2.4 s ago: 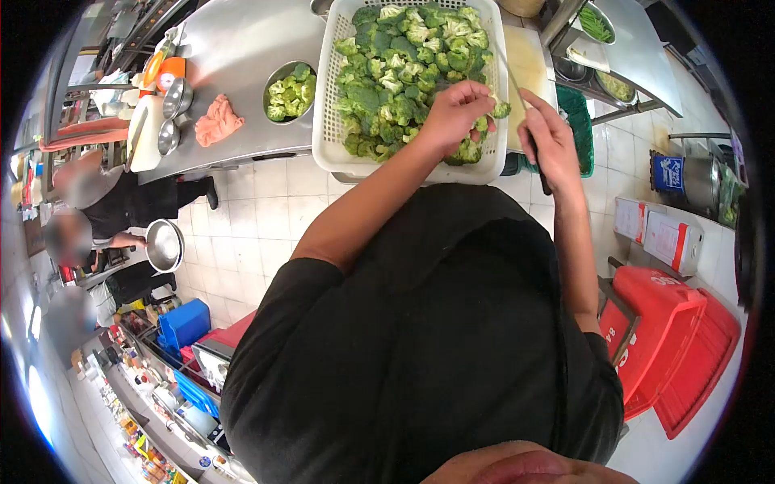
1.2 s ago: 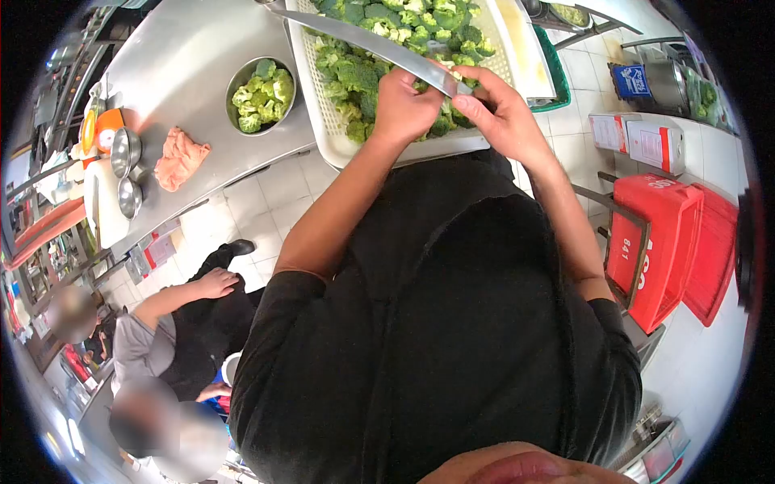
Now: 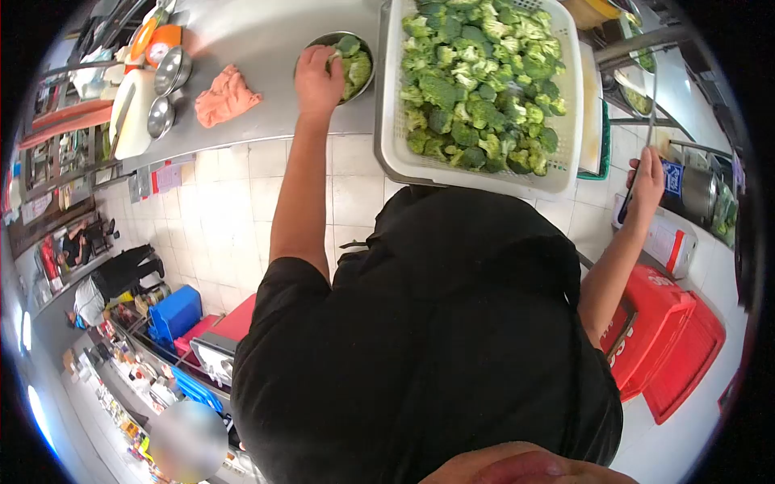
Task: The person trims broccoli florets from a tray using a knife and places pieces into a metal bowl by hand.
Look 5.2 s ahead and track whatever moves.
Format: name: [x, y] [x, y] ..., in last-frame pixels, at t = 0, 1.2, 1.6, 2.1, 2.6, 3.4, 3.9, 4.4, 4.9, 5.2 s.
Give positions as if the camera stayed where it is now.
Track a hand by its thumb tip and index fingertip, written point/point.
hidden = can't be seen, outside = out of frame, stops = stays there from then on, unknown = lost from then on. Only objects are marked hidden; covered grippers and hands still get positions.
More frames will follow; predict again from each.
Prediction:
long black-handled knife: [650, 131] [593, 110] [593, 112] [591, 107] [593, 107] [597, 114] [600, 112] [587, 103] stops
left hand: [336, 60]/[332, 52] [435, 46]/[441, 37] [436, 44]/[437, 42] [437, 43]/[441, 41] [440, 42]/[443, 37] [436, 40]/[442, 38] [436, 37]/[443, 36] [438, 44]/[443, 41] [434, 43]/[438, 37] [437, 29]/[444, 24]
right hand: [645, 150]/[645, 147] [572, 144]/[599, 137] [572, 145]/[597, 138] [571, 145]/[598, 136] [572, 146]/[598, 139] [583, 159]/[605, 149] [587, 162]/[608, 151] [572, 144]/[598, 135] stops

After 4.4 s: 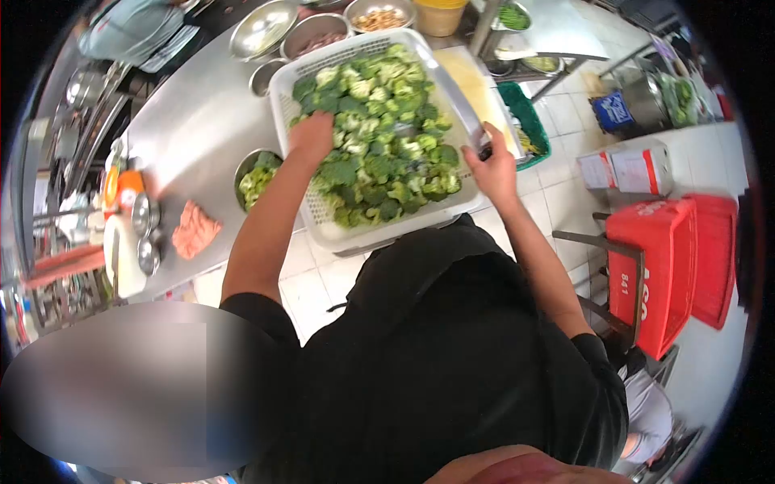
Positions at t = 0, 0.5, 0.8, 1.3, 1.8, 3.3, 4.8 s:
long black-handled knife: [460, 105] [461, 104] [460, 103] [425, 122] [433, 134] [506, 74] [492, 130]
broccoli floret: hidden hidden [318, 121] [409, 160] [408, 161] [377, 171] [258, 185]
left hand: [323, 130]/[327, 124] [320, 131]/[322, 123] [311, 121]/[315, 113] [404, 157]/[404, 151] [405, 171]/[402, 151] [365, 179]/[365, 156] [264, 176]/[256, 163]
right hand: [466, 150]/[486, 126] [464, 151]/[486, 127] [464, 149]/[487, 125] [419, 160]/[437, 122] [420, 164]/[430, 134] [514, 107]/[537, 97] [492, 147]/[500, 137]

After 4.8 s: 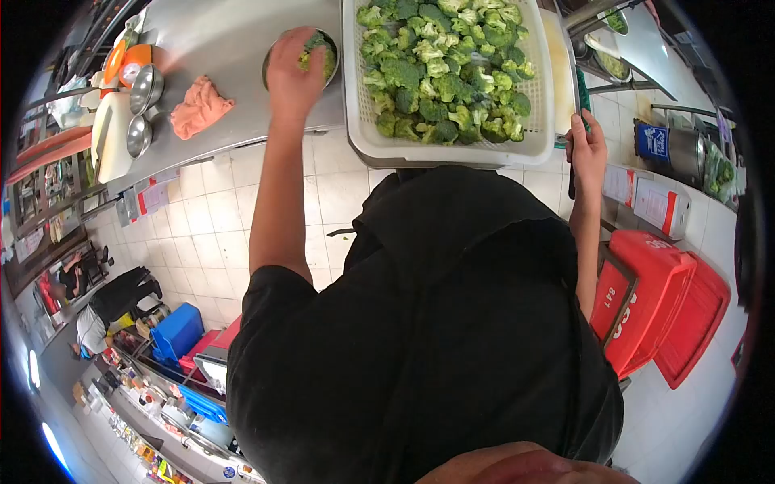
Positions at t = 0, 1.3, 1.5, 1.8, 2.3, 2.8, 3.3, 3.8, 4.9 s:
long black-handled knife: [578, 102] [555, 102] [555, 99] [558, 106] [561, 85] [503, 62] [493, 61] [631, 102] [537, 92]
broccoli floret: hidden hidden hidden [422, 84] [511, 98] [500, 88] [503, 99] [402, 84] hidden
left hand: [319, 47]/[315, 30] [418, 90]/[424, 83] [420, 93]/[422, 91] [423, 85]/[426, 83] [500, 87]/[507, 84] [502, 96]/[507, 86] [507, 104]/[512, 97] [426, 83]/[421, 80] [493, 118]/[497, 107]
right hand: [574, 117]/[579, 111] [545, 137]/[563, 122] [547, 134]/[559, 117] [552, 131]/[559, 112] [581, 108]/[545, 110] [543, 115]/[532, 84] [526, 112]/[520, 94] [630, 108]/[631, 104] [565, 122]/[533, 129]

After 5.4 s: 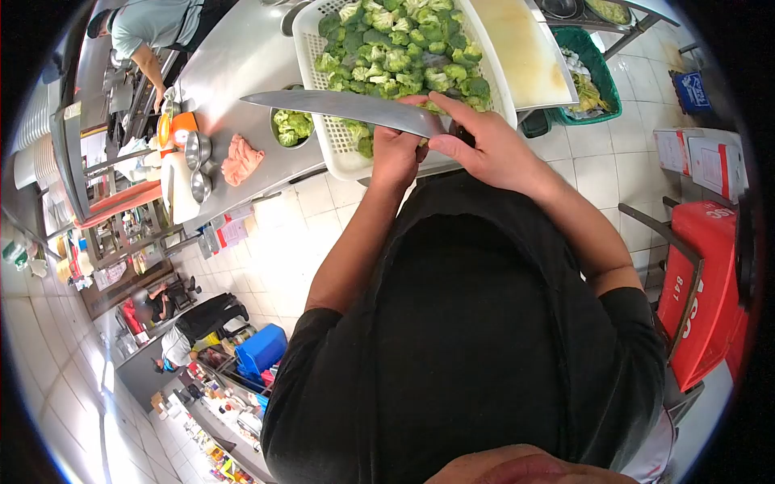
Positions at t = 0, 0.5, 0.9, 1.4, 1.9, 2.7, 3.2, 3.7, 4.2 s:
long black-handled knife: [378, 111] [374, 106] [383, 79] [418, 52] [572, 10] [577, 45] [556, 32] [520, 48] [486, 65]
broccoli floret: [419, 128] [412, 129] [417, 115] [412, 113] [310, 118] [268, 119] [272, 131] [272, 131] hidden
left hand: [427, 119]/[422, 99] [426, 119]/[428, 111] [429, 109]/[428, 101] [423, 108]/[422, 100] [316, 122]/[310, 117] [275, 114]/[262, 114] [254, 129]/[260, 125] [385, 99]/[381, 75] [393, 59]/[389, 54]
right hand: [433, 143]/[428, 104] [429, 142]/[430, 105] [429, 116]/[434, 95] [443, 85]/[450, 71] [580, 34]/[588, 33] [580, 69]/[589, 68] [560, 54]/[568, 53] [518, 60]/[517, 48] [481, 81]/[480, 65]

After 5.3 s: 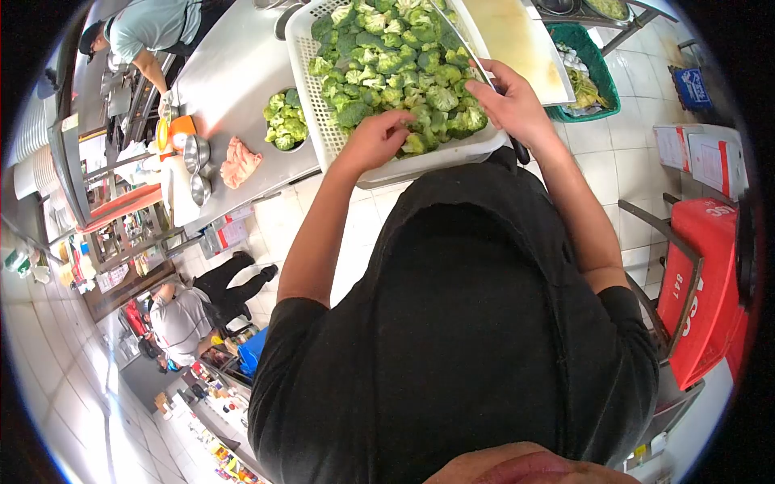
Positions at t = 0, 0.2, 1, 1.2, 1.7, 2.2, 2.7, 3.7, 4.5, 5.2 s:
long black-handled knife: [477, 65] [474, 63] [471, 63] [467, 58] [394, 83] [388, 84] [547, 20] [504, 55] [392, 84] [403, 67]
broccoli floret: hidden hidden hidden [406, 104] [422, 106] [418, 107] [391, 94] hidden hidden hidden
broccoli floret: hidden hidden hidden hidden hidden hidden hidden [425, 89] [436, 88] [448, 85]
left hand: [405, 135]/[409, 123] [398, 133]/[400, 124] [413, 105]/[411, 105] [409, 102]/[409, 102] [428, 104]/[435, 97] [428, 103]/[430, 98] [380, 95]/[379, 89] [433, 96]/[430, 90] [417, 98]/[416, 82] [436, 89]/[439, 82]
right hand: [468, 86]/[470, 69] [465, 87]/[467, 69] [465, 84]/[466, 68] [470, 76]/[464, 73] [436, 117]/[442, 90] [434, 116]/[435, 92] [553, 32]/[560, 23] [512, 68]/[507, 48] [437, 118]/[444, 80] [451, 111]/[449, 82]

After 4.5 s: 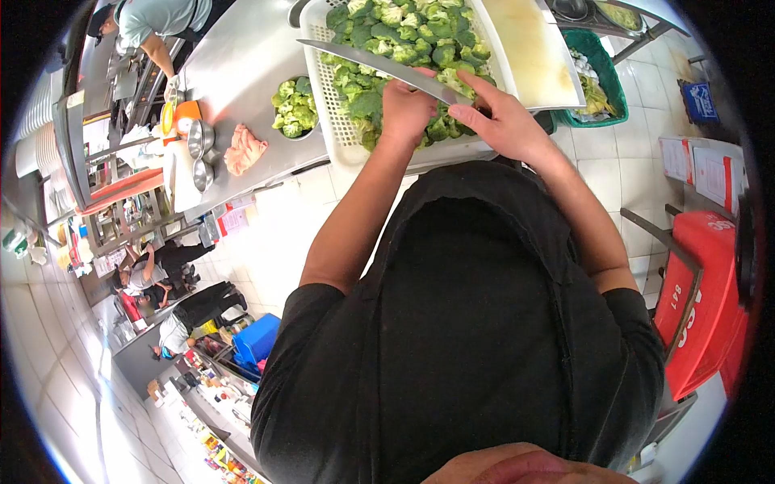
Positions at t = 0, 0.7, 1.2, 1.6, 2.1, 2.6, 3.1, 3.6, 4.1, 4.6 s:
long black-handled knife: [409, 75] [422, 58] [418, 60] [418, 49] [493, 59] [612, 50] [570, 39] [499, 48] [496, 53] [482, 49]
broccoli floret: [451, 82] [463, 80] [458, 74] [456, 74] [455, 80] [307, 95] [282, 102] stops
left hand: [432, 91]/[432, 75] [452, 84]/[455, 76] [455, 84]/[455, 74] [452, 78]/[451, 71] [449, 83]/[444, 68] [304, 103]/[291, 94] [281, 108]/[268, 98] [338, 98]/[326, 79] [430, 115]/[434, 96] [428, 132]/[428, 113]
right hand: [453, 111]/[461, 75] [468, 105]/[466, 77] [468, 105]/[473, 72] [462, 93]/[466, 71] [506, 57]/[491, 69] [612, 58]/[610, 58] [573, 56]/[571, 54] [501, 62]/[495, 53] [484, 75]/[489, 55] [481, 79]/[487, 56]

